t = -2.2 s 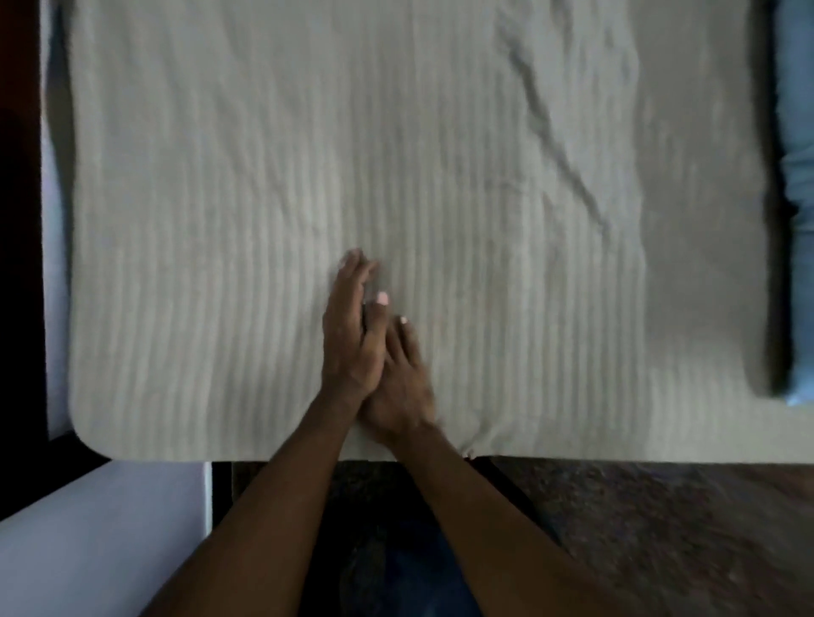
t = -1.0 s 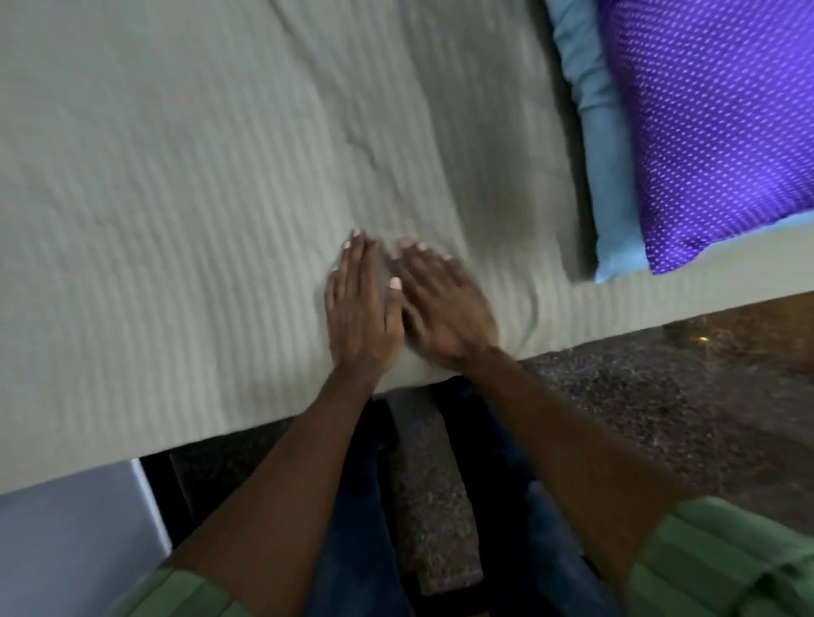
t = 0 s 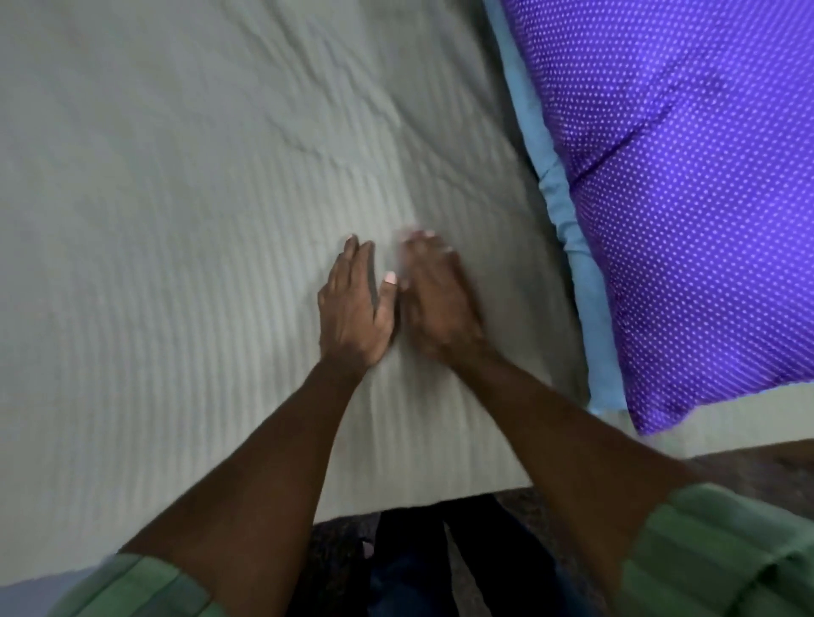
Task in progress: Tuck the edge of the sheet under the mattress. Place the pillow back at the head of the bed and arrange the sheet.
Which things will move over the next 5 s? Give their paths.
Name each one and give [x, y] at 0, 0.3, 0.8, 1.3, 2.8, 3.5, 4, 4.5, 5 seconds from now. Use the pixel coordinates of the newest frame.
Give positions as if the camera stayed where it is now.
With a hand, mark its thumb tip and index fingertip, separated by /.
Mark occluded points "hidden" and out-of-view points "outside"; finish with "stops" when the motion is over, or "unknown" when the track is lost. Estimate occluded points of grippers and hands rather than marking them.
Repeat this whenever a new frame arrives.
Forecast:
beige striped bed sheet: [343, 140] [353, 163] [342, 214] [341, 216] [352, 210] [448, 183] stops
purple dotted pillow: [700, 178] [700, 178] [700, 178] [700, 178] [700, 178] [700, 178] [700, 178] [700, 178] [579, 162]
light blue pillow: [560, 210] [560, 210] [560, 210] [560, 210] [560, 210] [560, 210] [560, 210] [560, 210] [620, 407]
left hand: [385, 273]/[365, 245] [355, 222]/[331, 206] [336, 137]/[323, 121] [326, 86]/[318, 81] outside [407, 172]/[404, 165] [676, 110]/[665, 143] outside [660, 123]/[526, 165]
right hand: [404, 280]/[412, 238] [448, 204]/[456, 166] [372, 165]/[377, 123] [343, 119]/[347, 74] [344, 70]/[341, 25] [430, 167]/[450, 144] [783, 83]/[762, 36] outside [756, 96]/outside

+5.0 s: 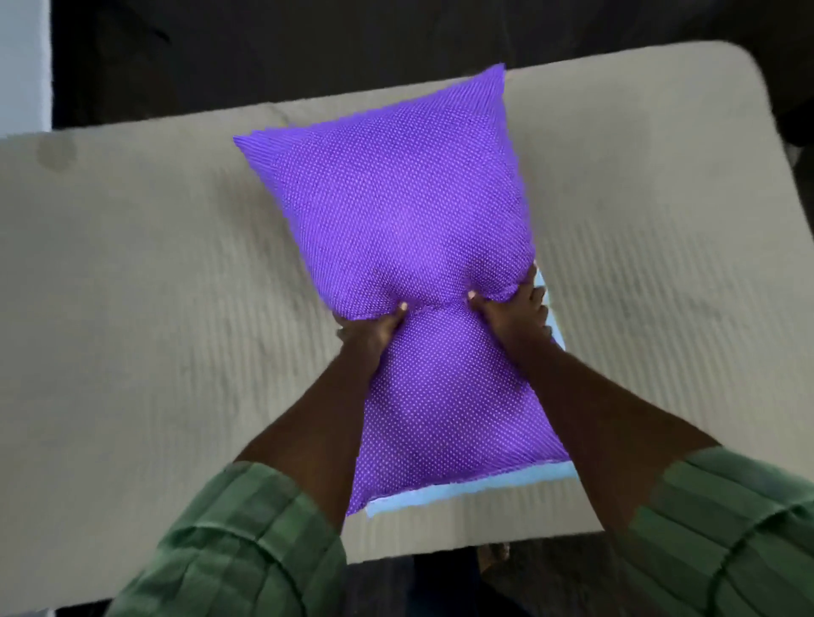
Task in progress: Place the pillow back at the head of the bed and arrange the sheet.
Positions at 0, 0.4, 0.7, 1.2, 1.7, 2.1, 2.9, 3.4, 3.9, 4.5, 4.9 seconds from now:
beige striped bed sheet: [273, 324] [273, 324] [273, 324] [273, 324] [273, 324] [273, 324] [273, 324] [312, 350] [300, 344] [307, 334] [310, 324]
purple dotted pillow: [426, 286] [429, 291] [446, 278] [704, 224] [728, 247] [714, 271] stops
light blue pillow: [471, 487] [468, 478] [477, 474] [650, 443] [691, 437] [669, 288] stops
right hand: [467, 291]/[537, 272] [469, 278]/[527, 267] [509, 276]/[536, 261] outside outside outside [453, 533]/[454, 485] [325, 528]/[316, 491] [477, 500]/[497, 469] [500, 469]/[524, 441] [394, 452]/[393, 416]

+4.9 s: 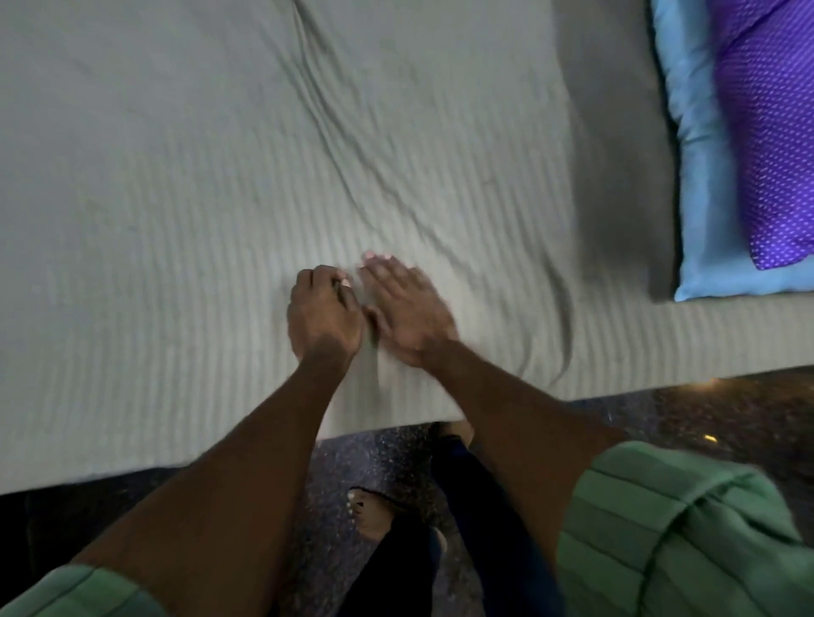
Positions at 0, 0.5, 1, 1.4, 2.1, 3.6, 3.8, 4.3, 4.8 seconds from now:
beige striped bed sheet: [267, 172] [231, 151] [199, 153] [198, 163] [194, 155] [280, 184] [280, 189] [278, 183] [350, 176]
left hand: [339, 284]/[338, 284] [301, 217]/[301, 224] [276, 183]/[278, 184] [251, 143]/[243, 139] [259, 100]/[237, 101] outside outside outside outside
right hand: [374, 304]/[371, 261] [300, 256]/[316, 208] [426, 172]/[460, 149] [349, 145]/[359, 108] [368, 54]/[390, 19] outside outside outside outside

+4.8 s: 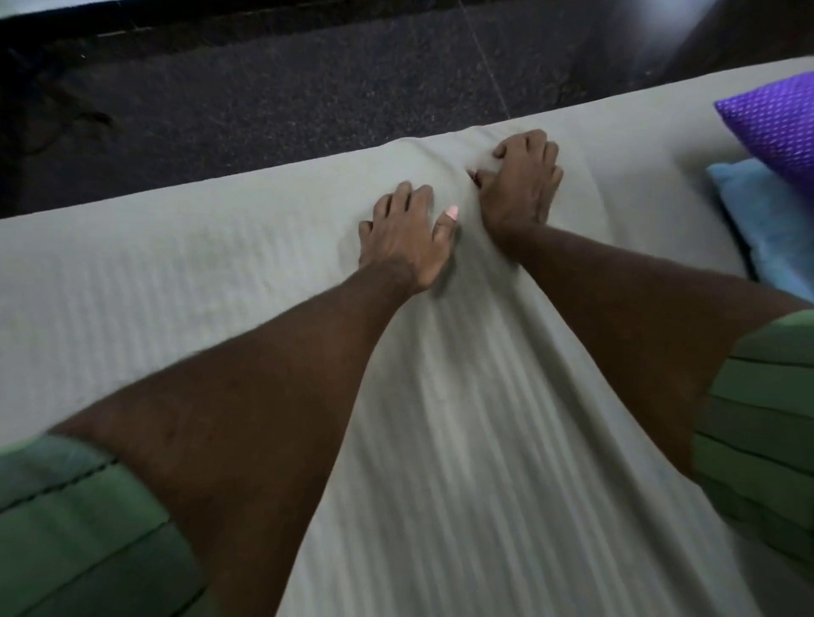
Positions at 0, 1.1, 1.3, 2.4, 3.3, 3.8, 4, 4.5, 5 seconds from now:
beige striped bed sheet: [382, 433] [414, 436] [305, 385] outside outside outside outside outside outside
left hand: [449, 209]/[428, 190] [480, 209]/[453, 192] [497, 279]/[473, 258] outside outside outside outside outside outside
right hand: [479, 166]/[496, 154] [467, 249]/[473, 215] [496, 329]/[491, 279] outside outside outside outside outside outside

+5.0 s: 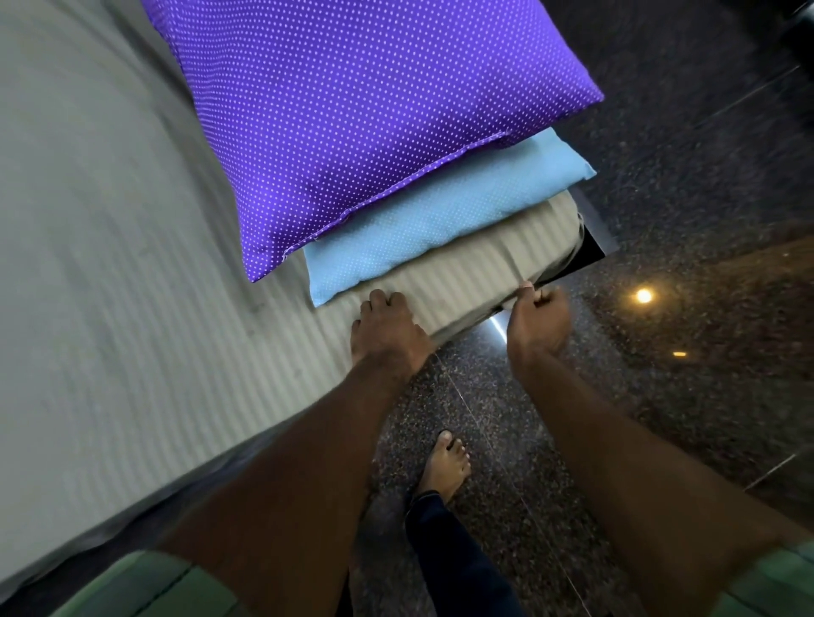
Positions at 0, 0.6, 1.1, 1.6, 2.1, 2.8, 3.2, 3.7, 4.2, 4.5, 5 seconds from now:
beige striped bed sheet: [114, 280] outside stops
purple dotted pillow: [362, 89] [362, 89] [320, 12] [341, 66] [316, 29] outside outside outside stops
light blue pillow: [445, 210] [445, 210] [445, 210] [439, 239] [412, 237] [93, 438] [116, 442] [98, 238] stops
left hand: [416, 324]/[401, 305] [365, 148]/[379, 156] outside/[252, 83] [318, 46]/[310, 122] [265, 15]/[243, 61] outside outside outside outside outside outside
right hand: [528, 284]/[528, 301] [411, 125]/[432, 139] outside outside/[466, 11] outside outside/[6, 166] outside outside outside outside outside

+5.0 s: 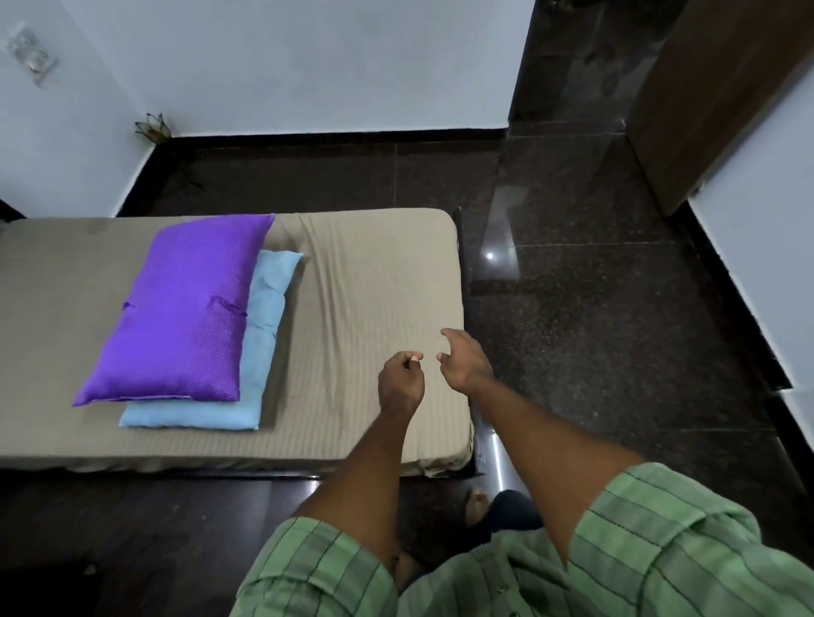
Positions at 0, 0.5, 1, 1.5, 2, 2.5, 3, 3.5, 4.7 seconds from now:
beige striped bed sheet: [89, 324] [89, 324] [89, 324] [89, 324] [89, 324] [89, 324] [334, 269] [337, 259] [354, 259]
left hand: [410, 361]/[420, 358] [484, 312]/[490, 309] [482, 270]/[486, 267] [429, 213]/[434, 211] [379, 189]/[380, 187] [347, 222]/[338, 222] [350, 223]/[352, 222] [375, 218]/[368, 219] [421, 223]/[417, 224]
right hand: [440, 353]/[446, 329] [503, 304]/[498, 286] [492, 255]/[483, 245] [444, 206]/[437, 205] [390, 187]/[381, 189] [343, 216]/[327, 211] [346, 211]/[349, 213] [370, 212]/[379, 211] [404, 209]/[412, 207]

